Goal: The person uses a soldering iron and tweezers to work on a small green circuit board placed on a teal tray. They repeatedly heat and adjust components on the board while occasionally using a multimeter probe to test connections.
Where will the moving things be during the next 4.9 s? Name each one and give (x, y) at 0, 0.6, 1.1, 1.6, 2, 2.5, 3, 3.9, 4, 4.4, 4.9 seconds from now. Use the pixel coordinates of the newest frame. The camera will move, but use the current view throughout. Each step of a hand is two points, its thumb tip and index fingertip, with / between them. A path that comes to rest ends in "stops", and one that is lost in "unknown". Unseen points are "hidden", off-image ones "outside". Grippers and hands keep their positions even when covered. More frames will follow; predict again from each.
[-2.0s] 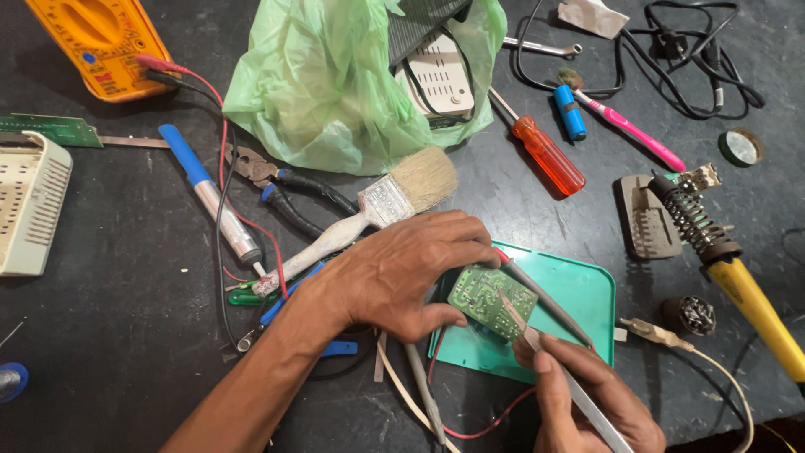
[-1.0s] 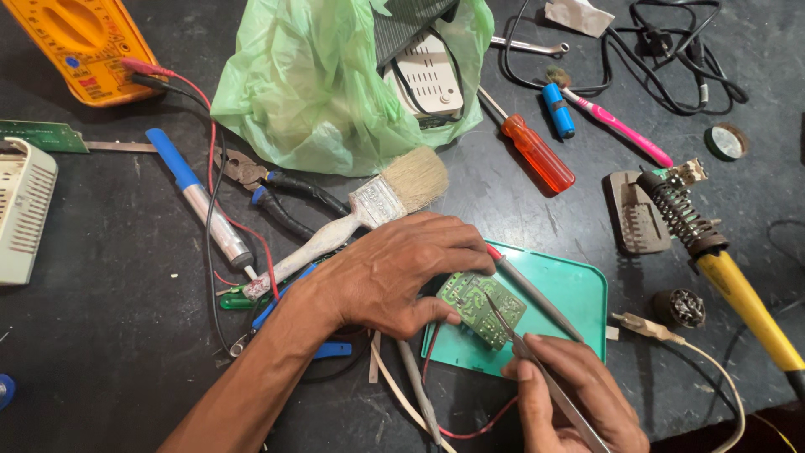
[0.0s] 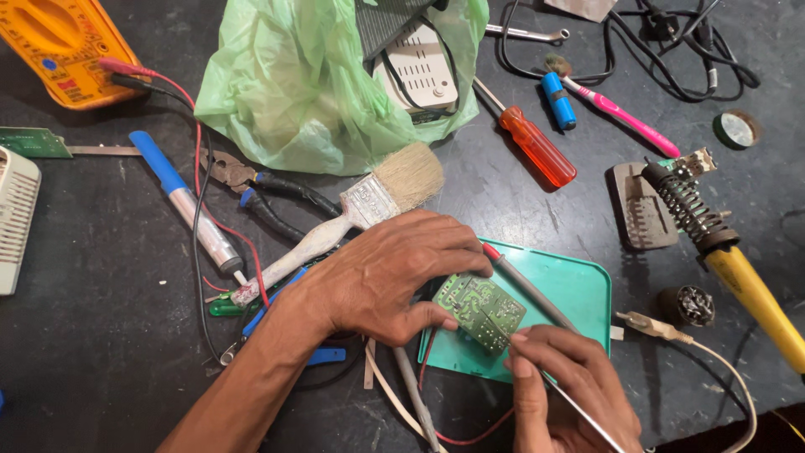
metal tweezers: (557, 389) (553, 390) (543, 390) (538, 390) (542, 390) (540, 387) (546, 388) (537, 395) (537, 396) (547, 387) (557, 394)
right hand: (522, 349)/(519, 337) (517, 350)/(513, 340) (505, 348)/(501, 338) (497, 347)/(494, 338) (500, 344)/(495, 337) (499, 345)/(494, 338) (501, 347)/(497, 333) (490, 354)/(498, 342) (492, 353)/(497, 344) (501, 340)/(503, 338) (492, 346)/(519, 352)

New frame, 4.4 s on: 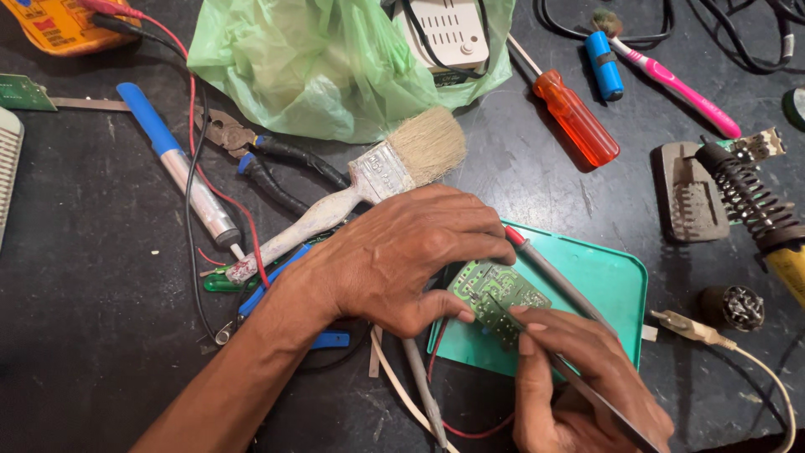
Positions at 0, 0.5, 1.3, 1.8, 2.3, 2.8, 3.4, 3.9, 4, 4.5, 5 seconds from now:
metal tweezers: (579, 383) (593, 394) (571, 393) (568, 388) (557, 398) (553, 401) stops
right hand: (529, 328)/(534, 327) (521, 335)/(553, 346) (505, 330)/(534, 341) (507, 329)/(522, 332) (501, 333)/(518, 341) (496, 331)/(520, 344) (493, 333)/(518, 347) (495, 332)/(516, 345) stops

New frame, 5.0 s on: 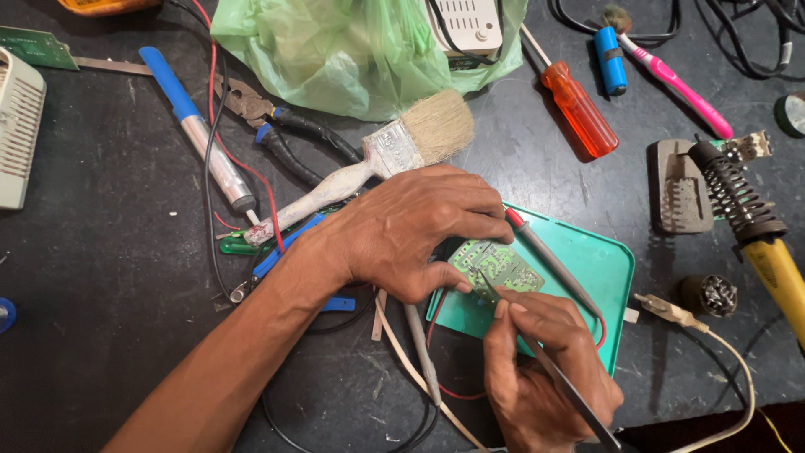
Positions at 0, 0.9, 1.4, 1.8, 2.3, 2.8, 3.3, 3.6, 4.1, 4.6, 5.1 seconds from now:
metal tweezers: (550, 365) (546, 365) (546, 367) (546, 370) (541, 370) (541, 374) (537, 372) stops

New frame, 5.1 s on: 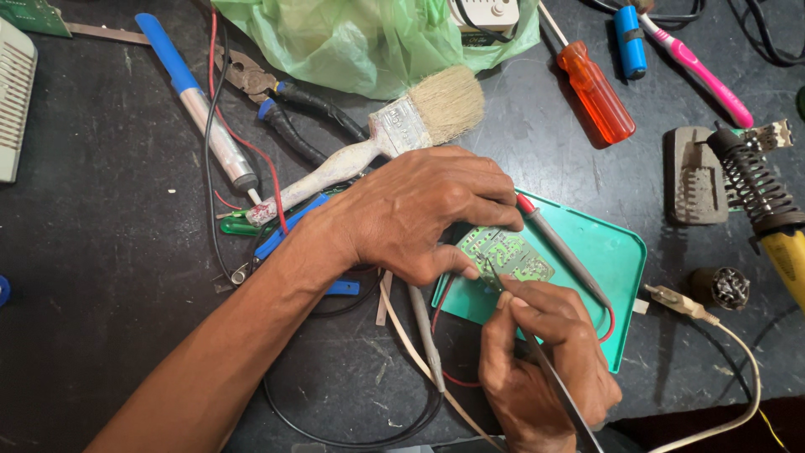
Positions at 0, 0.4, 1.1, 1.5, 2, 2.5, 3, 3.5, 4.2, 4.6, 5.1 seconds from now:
metal tweezers: (542, 359) (547, 357) (561, 352) (561, 351) (561, 350) (553, 353) stops

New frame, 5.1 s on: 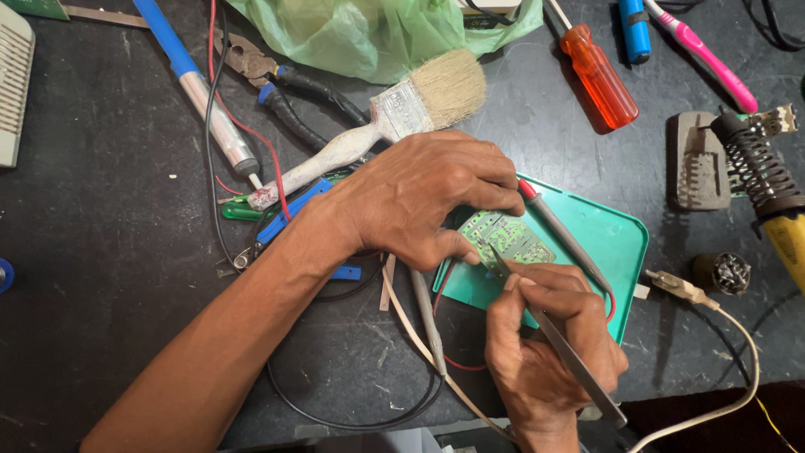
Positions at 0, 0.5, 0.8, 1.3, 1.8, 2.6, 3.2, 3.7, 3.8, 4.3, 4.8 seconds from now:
metal tweezers: (555, 336) (553, 336) (568, 341) (548, 348) (542, 345) (553, 339) (543, 344) (543, 340) (539, 337) stops
right hand: (508, 273)/(533, 289) (506, 275)/(527, 284) (517, 269)/(536, 272) (508, 274)/(519, 283) (504, 274)/(514, 279) (513, 272)/(524, 280) (507, 271)/(515, 279) stops

